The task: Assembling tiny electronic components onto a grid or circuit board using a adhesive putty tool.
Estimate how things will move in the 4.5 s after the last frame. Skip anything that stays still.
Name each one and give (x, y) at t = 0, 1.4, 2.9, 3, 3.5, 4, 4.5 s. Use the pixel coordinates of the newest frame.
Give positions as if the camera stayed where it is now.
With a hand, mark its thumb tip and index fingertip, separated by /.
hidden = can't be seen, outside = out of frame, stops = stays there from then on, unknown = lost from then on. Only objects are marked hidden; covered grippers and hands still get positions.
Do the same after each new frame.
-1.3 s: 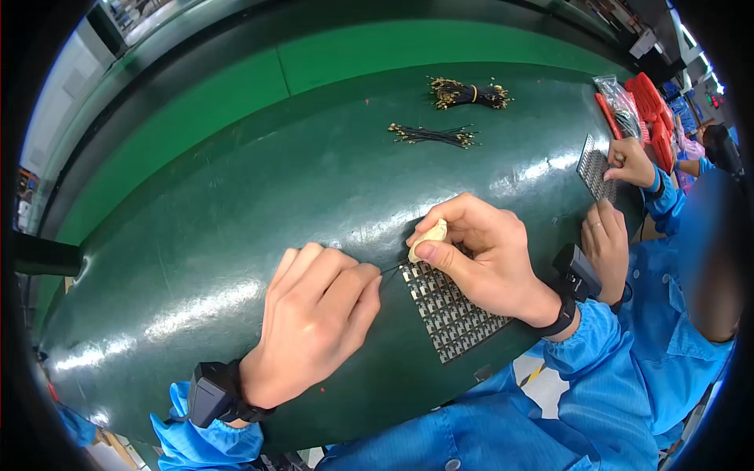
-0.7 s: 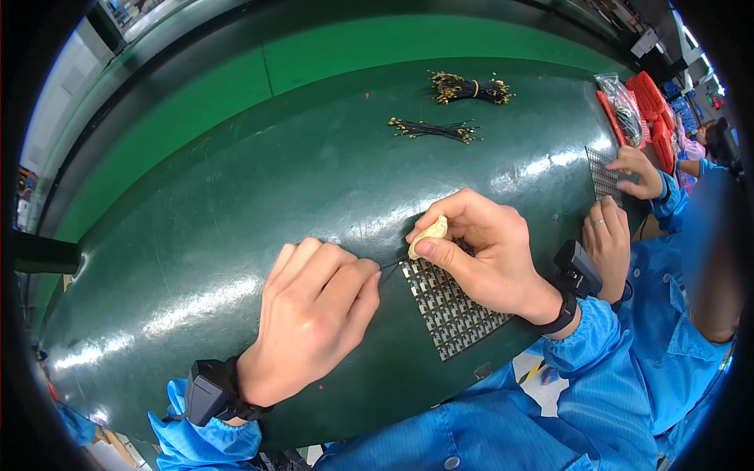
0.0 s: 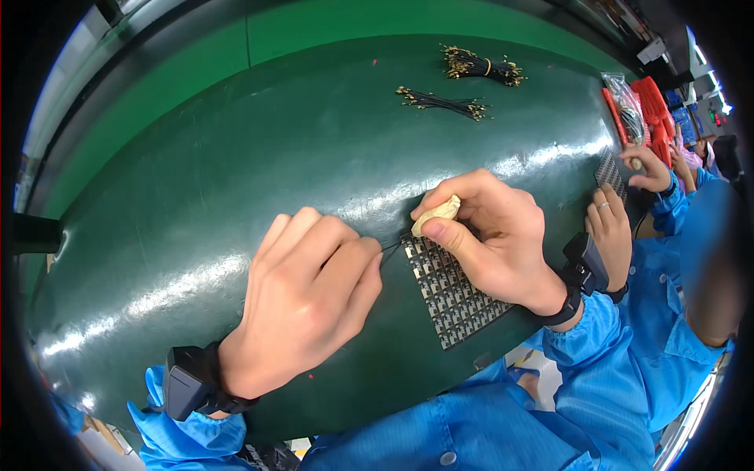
pale yellow putty tool: (437, 214) (437, 224) (435, 235) (434, 238) (428, 241) (420, 246) (418, 253)
thin black wire with gold tips: (391, 246) (394, 251) (386, 260) (387, 260) (382, 261) (369, 272) (367, 279)
left hand: (357, 261)/(370, 253) (363, 273)/(373, 267) (357, 273)/(364, 268) (356, 273)/(363, 268) (351, 274)/(362, 267) (336, 286)/(344, 278) (334, 292)/(342, 285)
right hand: (417, 224)/(426, 204) (415, 232)/(424, 210) (424, 246)/(427, 215) (422, 249)/(426, 216) (410, 253)/(416, 233) (407, 255)/(412, 224) (405, 264)/(409, 230)

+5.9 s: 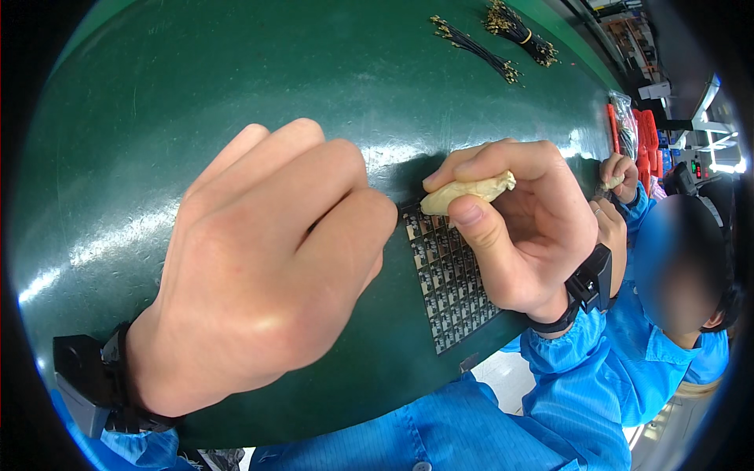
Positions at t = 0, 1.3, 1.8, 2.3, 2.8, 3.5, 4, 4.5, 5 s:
pale yellow putty tool: (468, 191) (576, 147) (538, 112) (526, 134) (468, 196) (468, 212) (474, 159) stops
thin black wire with gold tips: (405, 205) hidden (386, 227) (386, 227) hidden hidden hidden hidden hidden
thin black wire with gold tips: hidden hidden hidden (499, 61) (411, 191) (410, 208) (412, 201) (414, 195) (418, 195)
left hand: (335, 235)/(359, 221) (361, 195)/(373, 183) (449, 62)/(462, 55) (476, 59)/(494, 47) (360, 218)/(402, 192) (367, 231)/(399, 212) (374, 215)/(402, 202) (381, 197)/(401, 191) (379, 200)/(401, 193)
right hand: (446, 207)/(461, 160) (569, 137)/(579, 122) (549, 96)/(533, 96) (530, 113)/(518, 108) (444, 205)/(455, 167) (439, 221)/(448, 200) (443, 169)/(467, 137) (443, 170)/(467, 145) (444, 165)/(468, 143)

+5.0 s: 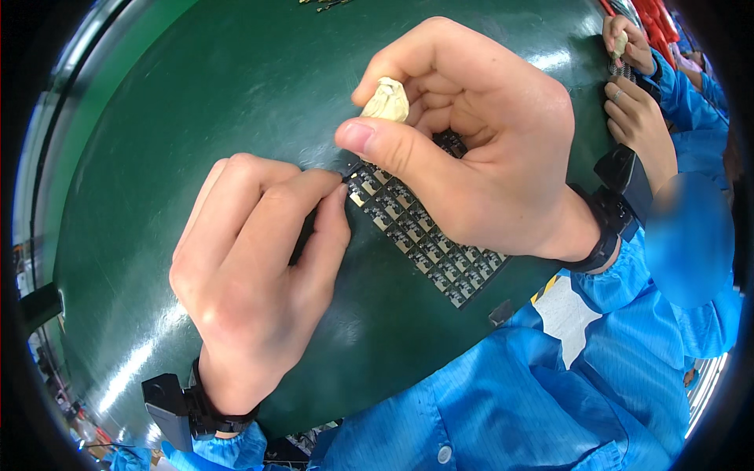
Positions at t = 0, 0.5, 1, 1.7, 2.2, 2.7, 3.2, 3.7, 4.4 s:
pale yellow putty tool: (385, 106) (387, 110) (389, 111) (391, 113) (394, 110) (391, 109) (390, 116) (380, 150) (389, 113)
right hand: (361, 130)/(365, 98) (363, 139)/(366, 101) (365, 140)/(368, 101) (368, 140)/(369, 101) (367, 136)/(368, 92) (355, 148)/(372, 110) (357, 158)/(384, 125) (358, 160)/(358, 138) (365, 119)/(361, 89)

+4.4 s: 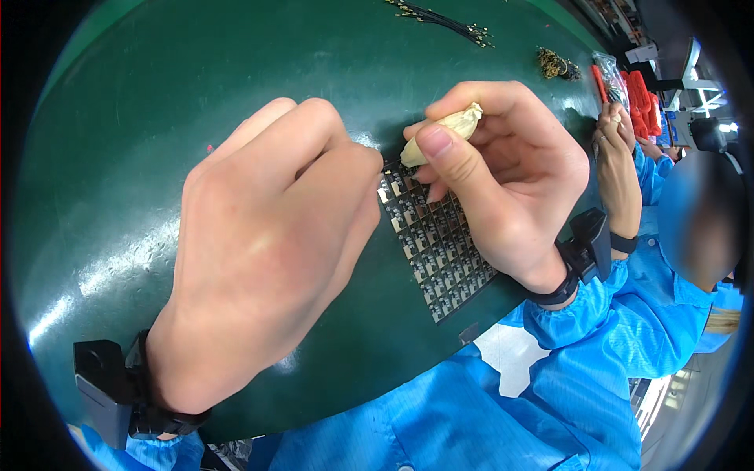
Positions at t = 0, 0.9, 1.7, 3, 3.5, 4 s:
pale yellow putty tool: (443, 133) (439, 137) (452, 121) (443, 130) (447, 172) (458, 162)
black circuit board panel: (443, 238) (443, 238) (443, 238) (443, 238) (464, 243) (451, 233)
thin black wire with gold tips: hidden hidden hidden hidden (426, 142) (396, 142)
left hand: (345, 186)/(359, 173) (341, 189)/(356, 173) (336, 139)/(352, 121) (373, 96)/(398, 72) (398, 150)/(424, 131) (366, 165)/(389, 125)
right hand: (421, 129)/(427, 103) (413, 137)/(424, 103) (432, 112)/(435, 110) (430, 113)/(425, 94) (427, 160)/(428, 151) (438, 150)/(445, 146)

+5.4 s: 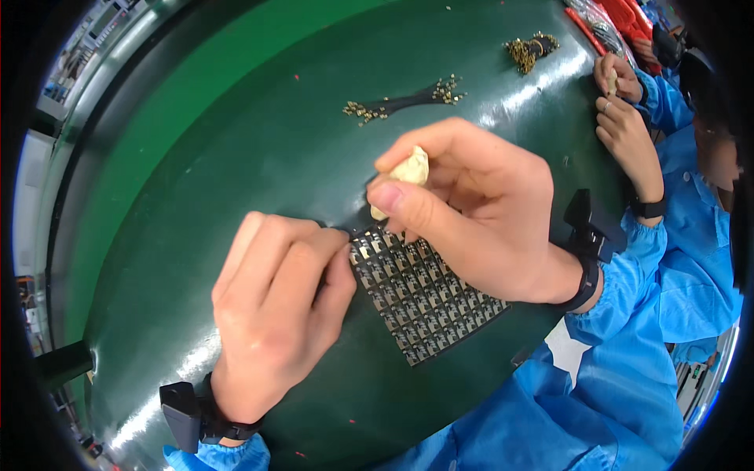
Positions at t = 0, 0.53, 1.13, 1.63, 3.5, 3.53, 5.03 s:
pale yellow putty tool: (403, 178) (400, 178) (405, 179) (403, 179) (366, 207) (365, 205) (415, 177)
thin black wire with gold tips: hidden hidden hidden hidden (401, 118) (403, 117) (356, 230)
left hand: (333, 251)/(342, 239) (328, 245)/(334, 234) (329, 242)/(336, 231) (326, 243)/(333, 232) (389, 124)/(388, 113) (390, 123)/(388, 114) (330, 250)/(334, 246)
right hand: (381, 198)/(377, 165) (378, 194)/(376, 168) (382, 207)/(384, 185) (381, 210)/(385, 190) (349, 224)/(374, 219) (347, 225)/(373, 219) (386, 193)/(387, 124)

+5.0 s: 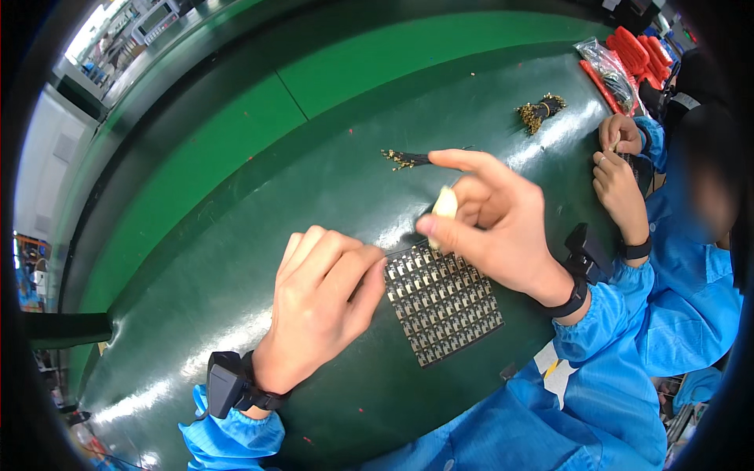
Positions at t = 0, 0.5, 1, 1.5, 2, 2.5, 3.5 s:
thin black wire with gold tips: (395, 250) (401, 257) (410, 252) stops
right hand: (421, 224)/(427, 173) (419, 228)/(423, 210) (427, 231)/(432, 212) (429, 230)/(434, 211) (428, 235)/(431, 214) (429, 230)/(432, 207) (419, 224)/(435, 216)

